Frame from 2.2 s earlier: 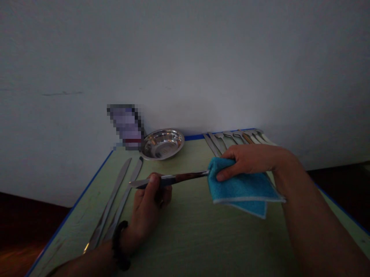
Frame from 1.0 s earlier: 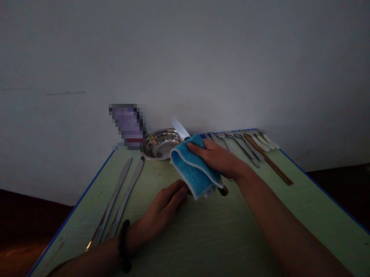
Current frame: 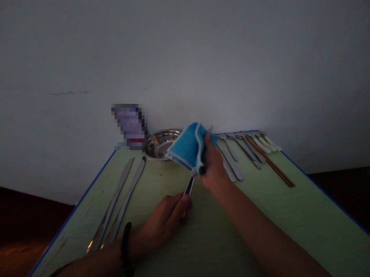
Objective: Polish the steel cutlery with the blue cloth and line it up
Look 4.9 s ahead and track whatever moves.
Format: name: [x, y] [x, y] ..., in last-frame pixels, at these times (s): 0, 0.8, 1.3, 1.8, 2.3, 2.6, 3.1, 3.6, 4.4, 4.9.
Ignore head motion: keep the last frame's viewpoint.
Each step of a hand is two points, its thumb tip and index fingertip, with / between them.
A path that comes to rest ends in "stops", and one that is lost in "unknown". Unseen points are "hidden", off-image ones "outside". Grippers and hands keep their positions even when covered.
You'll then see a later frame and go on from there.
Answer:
blue cloth: [204, 142] [217, 135] [176, 158] [180, 159] [184, 159] [188, 154] [213, 141] [200, 142] [195, 143] [191, 146]
steel table knife: [194, 173] [211, 167] [188, 170] [192, 173] [192, 166] [194, 166] [207, 169] [196, 171] [194, 173] [193, 176]
left hand: [189, 196]/[187, 219] [197, 209]/[188, 227] [187, 192]/[186, 208] [190, 199]/[194, 203] [186, 187]/[184, 201] [187, 194]/[179, 211] [194, 212]/[181, 226] [192, 195]/[190, 205] [189, 194]/[177, 228] [194, 197]/[181, 225]

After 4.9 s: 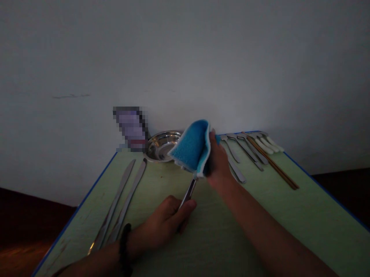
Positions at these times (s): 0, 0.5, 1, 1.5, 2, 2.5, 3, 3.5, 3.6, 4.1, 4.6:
blue cloth: [192, 148] [209, 141] [169, 172] [196, 145] [175, 163] [208, 142] [231, 127] [213, 130] [203, 131] [216, 141] [197, 184]
steel table knife: [195, 178] [201, 172] [185, 171] [200, 171] [192, 163] [203, 169] [212, 162] [199, 162] [194, 164] [179, 145] [190, 151]
left hand: [196, 200]/[183, 229] [197, 205]/[183, 236] [185, 196]/[180, 215] [194, 200]/[192, 217] [187, 191]/[188, 206] [195, 202]/[192, 219] [187, 194]/[184, 218] [181, 185]/[177, 205] [181, 183]/[177, 203] [173, 178]/[177, 194] [185, 184]/[184, 204]
right hand: [213, 132]/[202, 143] [220, 128]/[209, 133] [181, 148]/[179, 164] [211, 129]/[204, 135] [190, 144]/[185, 151] [217, 128]/[210, 134] [241, 115]/[224, 117] [229, 125]/[210, 120] [224, 126]/[205, 122] [223, 126]/[221, 138] [189, 155]/[187, 161]

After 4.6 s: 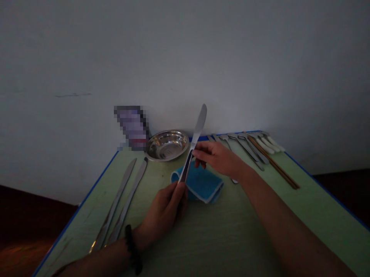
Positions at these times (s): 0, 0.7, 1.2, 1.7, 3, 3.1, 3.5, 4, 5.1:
steel table knife: [191, 150] [226, 139] [229, 140] [223, 153] [222, 156] [222, 156] [220, 156] [220, 155] [230, 159]
steel table knife: [225, 160] [225, 160] [225, 160] [225, 160] [225, 160] [225, 160] [225, 160] [225, 160] [244, 159]
steel table knife: [231, 158] [231, 158] [231, 158] [231, 158] [231, 158] [231, 158] [231, 158] [231, 158] [243, 158]
left hand: [186, 183]/[185, 202] [196, 196]/[200, 188] [196, 196]/[199, 192] [196, 196]/[200, 192] [197, 196]/[201, 193] [197, 197]/[201, 193] [197, 197]/[200, 193] [197, 196]/[200, 192] [228, 167]/[234, 165]
right hand: [191, 155]/[189, 160] [223, 140]/[225, 147] [231, 143]/[233, 147] [227, 151]/[226, 152] [222, 155]/[227, 154] [222, 156]/[227, 154] [222, 156]/[226, 155] [221, 153]/[226, 155] [248, 181]/[240, 169]

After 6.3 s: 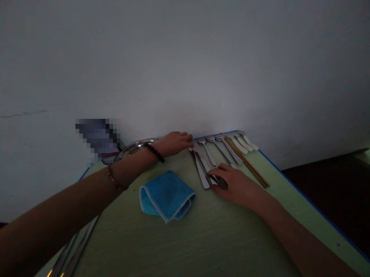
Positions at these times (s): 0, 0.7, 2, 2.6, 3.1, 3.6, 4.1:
steel table knife: [198, 165] [198, 164] [191, 172] stops
left hand: [187, 145]/[192, 147] [201, 151]/[200, 155] [204, 159]/[205, 161] [204, 160]/[204, 160] [202, 158]/[203, 160] [201, 158]/[201, 160] [194, 154]/[196, 158]
right hand: [214, 186]/[207, 175] [213, 183]/[208, 174] [215, 184]/[216, 182] stops

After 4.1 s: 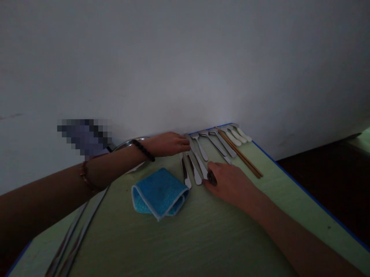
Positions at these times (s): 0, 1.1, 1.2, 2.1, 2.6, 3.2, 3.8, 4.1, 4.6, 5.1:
blue cloth: [160, 193] [160, 193] [160, 193] [160, 193] [160, 193] [160, 193] [160, 193] [160, 193] [160, 193] [142, 196]
steel table knife: [184, 168] [174, 170] [173, 169] [180, 172] [183, 161] [193, 166] [196, 164] [195, 162] [192, 161] [192, 161]
steel table knife: [192, 164] [192, 164] [192, 164] [183, 156] [191, 162] [196, 164] [198, 163] [197, 160] stops
left hand: [186, 150]/[189, 154] [172, 165]/[177, 167] [171, 166]/[176, 167] [179, 170]/[177, 173] [182, 159]/[184, 161] [190, 157]/[191, 161] unknown
right hand: [206, 180]/[209, 175] [190, 188]/[187, 181] [189, 188]/[187, 182] [188, 185]/[186, 171] [204, 173]/[202, 164] [202, 174]/[198, 169] [201, 177]/[199, 168] [202, 175]/[199, 167] [192, 181]/[189, 168] [142, 229]/[134, 206]

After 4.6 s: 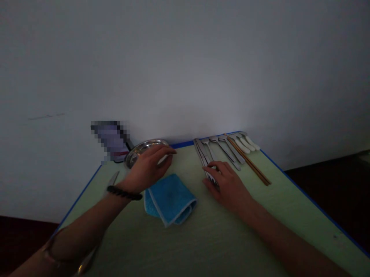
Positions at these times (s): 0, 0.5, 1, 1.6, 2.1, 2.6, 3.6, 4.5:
blue cloth: [170, 199] [152, 194] [162, 195] [161, 195] [160, 196] [167, 194] [188, 177] [172, 184]
steel table knife: [103, 224] [103, 224] [103, 224] [107, 222] [113, 217] [129, 234] [162, 208] [170, 226]
left hand: [172, 159]/[176, 155] [112, 196]/[102, 190] [100, 209]/[96, 217] [106, 215]/[109, 215] [119, 205]/[114, 211] [143, 213]/[134, 232] [165, 191]/[170, 202] [180, 204]/[181, 222]
right hand: [205, 181]/[202, 169] [160, 220]/[153, 200] [167, 220]/[158, 202] [166, 214]/[160, 198] [166, 208]/[162, 196] [172, 200]/[174, 190] [195, 172]/[191, 174] [184, 181]/[183, 181]

